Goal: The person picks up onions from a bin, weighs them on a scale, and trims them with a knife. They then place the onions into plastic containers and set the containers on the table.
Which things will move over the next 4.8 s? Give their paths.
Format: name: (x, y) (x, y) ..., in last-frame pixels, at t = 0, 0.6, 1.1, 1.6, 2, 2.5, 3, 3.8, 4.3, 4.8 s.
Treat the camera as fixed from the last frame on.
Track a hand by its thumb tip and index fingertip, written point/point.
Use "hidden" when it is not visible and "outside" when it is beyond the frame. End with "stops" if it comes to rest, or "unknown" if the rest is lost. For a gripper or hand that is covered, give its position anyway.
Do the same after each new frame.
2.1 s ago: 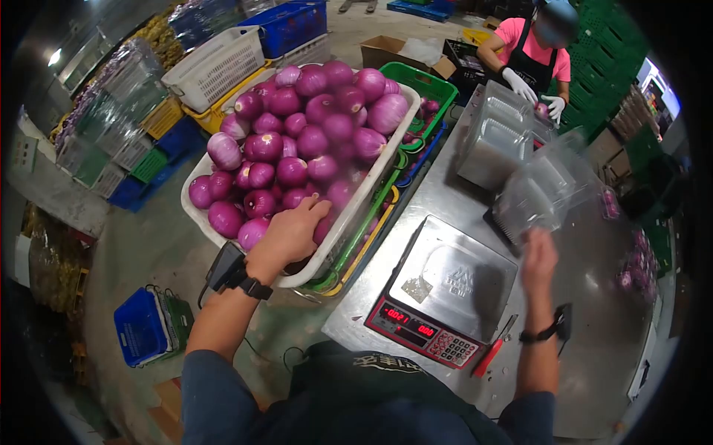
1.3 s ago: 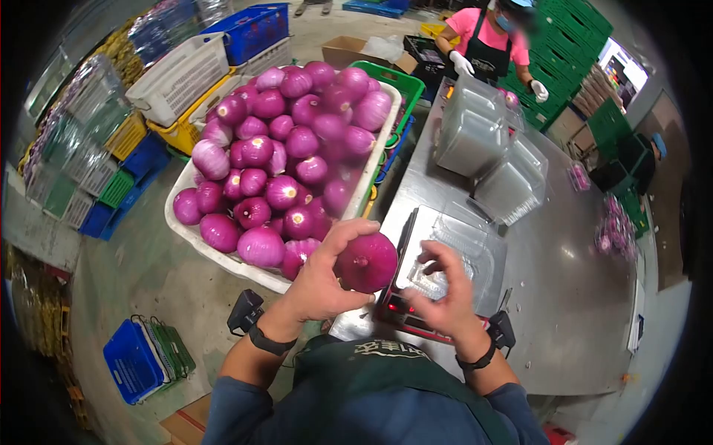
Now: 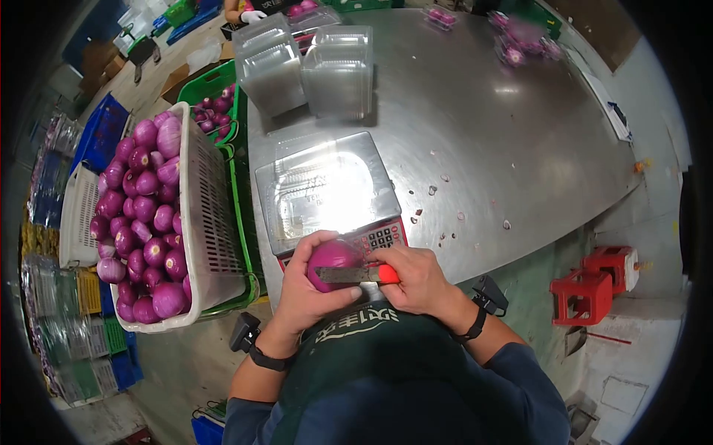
dark red onion: (334, 266) (355, 269) (333, 245) (332, 211) (343, 205) (349, 197) (369, 193) (356, 196) (325, 197) (325, 201)
red-handled knife: (365, 274) (452, 221) (460, 208) stops
purple onion: hidden hidden hidden hidden hidden (119, 213) (132, 206) (215, 250) (294, 217) (289, 217)
left hand: (358, 295)/(336, 236) (378, 300)/(365, 237) (322, 271)/(314, 222) (125, 277)/(114, 262) (153, 258)/(153, 240) (145, 226)/(131, 213) (140, 210)/(119, 199) (213, 281)/(195, 224) (303, 225)/(288, 201) (247, 238)/(243, 233)
right hand: (384, 279)/(376, 259) (452, 239)/(457, 230) (321, 283)/(322, 220) (321, 213)/(317, 189) (338, 192)/(321, 195) (346, 184)/(329, 186) (370, 181)/(353, 179) (337, 220)/(348, 174) (321, 214)/(311, 179) (338, 160)/(350, 151)

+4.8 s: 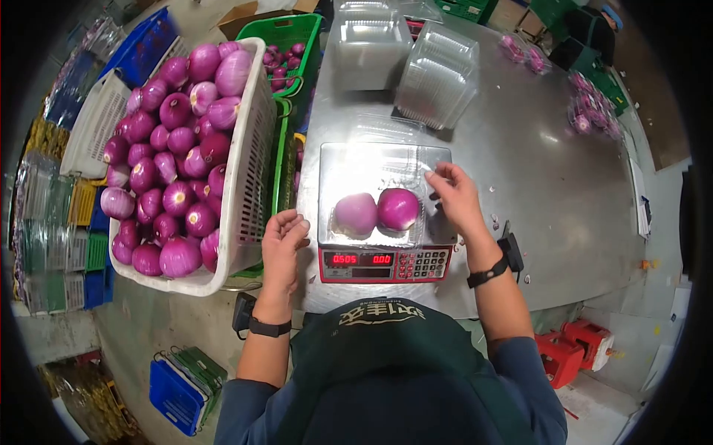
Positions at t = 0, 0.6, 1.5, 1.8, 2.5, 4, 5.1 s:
clear plastic clamshell container: (379, 195) (374, 213) (430, 222) (485, 204) (575, 127) stops
dark red onion: (398, 209) (398, 209) (471, 223) (519, 210) hidden hidden hidden
purple onion: (355, 215) (355, 215) (434, 220) (504, 190) hidden hidden hidden
left hand: (303, 222)/(296, 213) (333, 243)/(326, 244) (414, 241)/(409, 237) (375, 284)/(368, 277) (364, 287)/(358, 280) (298, 309)/(293, 303) (305, 339)/(298, 333)
right hand: (428, 175)/(436, 168) (421, 255)/(426, 207) (477, 231)/(472, 216) (529, 208)/(516, 206) (471, 323)/(468, 328) (439, 313)/(437, 307) (453, 313)/(448, 308)

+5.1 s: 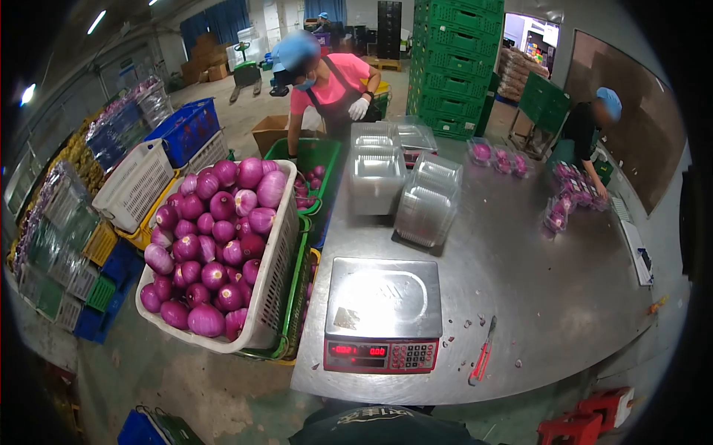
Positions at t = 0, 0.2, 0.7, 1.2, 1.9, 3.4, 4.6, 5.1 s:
clear plastic clamshell container: hidden hidden hidden hidden hidden (421, 198) (390, 290) (390, 290)
pale striped purple onion: (158, 258) (158, 258) (158, 258) (158, 258) (158, 258) (155, 253) (377, 299) (367, 303)
left hand: (303, 410)/(298, 406) (306, 414)/(301, 409) (307, 423)/(302, 417) (333, 407)/(335, 401) (342, 389)/(342, 388) (167, 250)/(146, 253) (169, 282)/(165, 277) (159, 237)/(151, 232)
right hand: (434, 384)/(432, 383) (439, 386)/(436, 385) (441, 401)/(438, 399) (435, 421)/(432, 420) (399, 411)/(404, 406) (413, 232)/(412, 237) (363, 313)/(382, 278) (376, 305)/(388, 285)

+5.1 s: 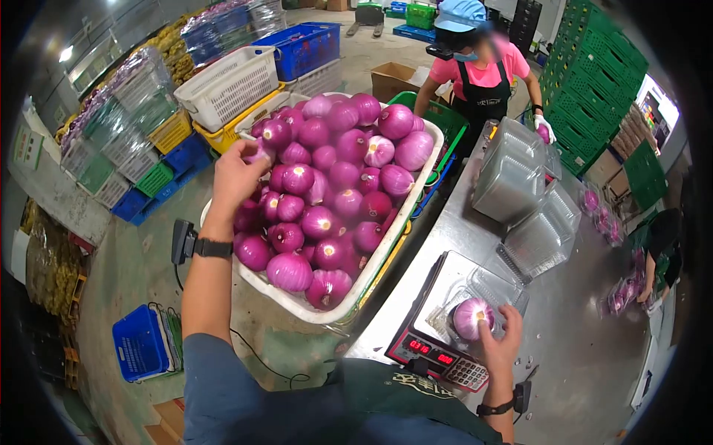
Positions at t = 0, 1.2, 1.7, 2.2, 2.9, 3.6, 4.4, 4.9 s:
clear plastic clamshell container: (479, 303) (479, 303) (479, 303) (479, 303) (484, 297) (478, 327) (491, 327) (501, 351)
pale striped purple onion: (472, 318) (505, 334) (489, 328) (479, 320) (475, 328) (472, 324) (472, 324) (495, 336)
small purple onion: (257, 154) (460, 358) (520, 369) (500, 331) (500, 334) (500, 334) (500, 334) (519, 354)
left hand: (267, 159)/(256, 149) (471, 384)/(488, 340) (482, 346)/(487, 310) (479, 337)/(488, 302) (479, 344)/(482, 313) (444, 336)/(442, 333) (449, 306)/(442, 301) (508, 340)/(492, 322)
right hand: (483, 326)/(502, 311) (487, 386)/(487, 346) (517, 384)/(535, 355) (495, 343)/(519, 322) (521, 302)/(527, 295) (493, 367)/(497, 356) (518, 368)/(517, 364) (520, 371)/(516, 363)

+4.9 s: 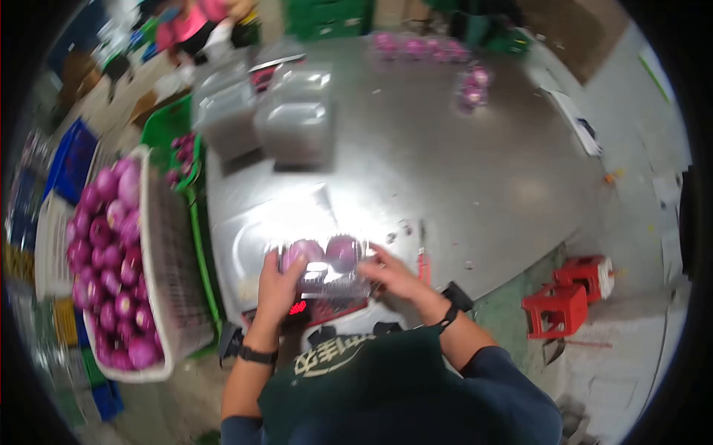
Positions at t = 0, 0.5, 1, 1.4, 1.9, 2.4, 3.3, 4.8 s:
clear plastic clamshell container: (323, 265) (427, 160) (461, 100) stops
pale striped purple onion: (302, 258) (427, 144) hidden hidden hidden hidden hidden hidden
small purple onion: (343, 253) (444, 162) hidden hidden hidden hidden hidden hidden
clear plastic clamshell container: hidden hidden (282, 104) (285, 112) (272, 237) stops
large striped purple onion: hidden hidden (125, 174) (125, 174) (129, 175) (134, 167) (275, 265) (282, 249)
round red onion: hidden hidden hidden hidden hidden (60, 267) (61, 274) (216, 294)
left hand: (303, 258)/(286, 249) (298, 247)/(292, 240) (152, 311)/(146, 307) (80, 300)/(78, 299) (96, 200)/(89, 182) (101, 198)/(86, 176) (69, 279)/(63, 275) (234, 310)/(205, 274)
right hand: (359, 268)/(362, 256) (455, 152)/(444, 157) (309, 107)/(311, 99) (285, 116)/(298, 123) (265, 269)/(270, 265) (234, 282)/(231, 268) (207, 305)/(228, 248) (257, 288)/(265, 225)

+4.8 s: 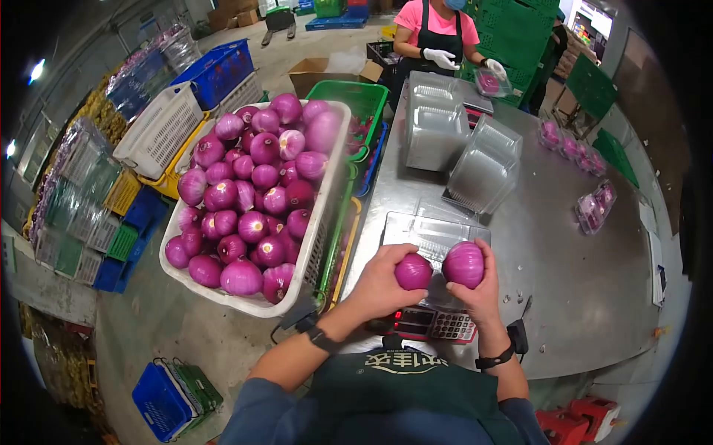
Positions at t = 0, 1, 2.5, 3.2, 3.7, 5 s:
clear plastic clamshell container: (440, 247) (424, 261) (525, 267) (578, 218) stops
large striped purple onion: (463, 265) (442, 276) (553, 270) hidden hidden hidden
round red onion: (413, 273) (405, 275) (539, 255) hidden hidden hidden
clear plastic clamshell container: hidden hidden (489, 157) (489, 157) (484, 158) (423, 245)
pale purple onion with white root: hidden hidden hidden hidden (212, 132) (396, 226)
left hand: (423, 294)/(414, 251) (396, 289)/(384, 263) (488, 294)/(483, 287) (288, 193)/(276, 185) (223, 127)/(211, 123) (291, 149)/(277, 145)
right hand: (450, 285)/(476, 240) (459, 271)/(481, 247) (559, 270)/(550, 273) (519, 179)/(522, 170) (487, 167)/(491, 175) (375, 246)/(408, 200)

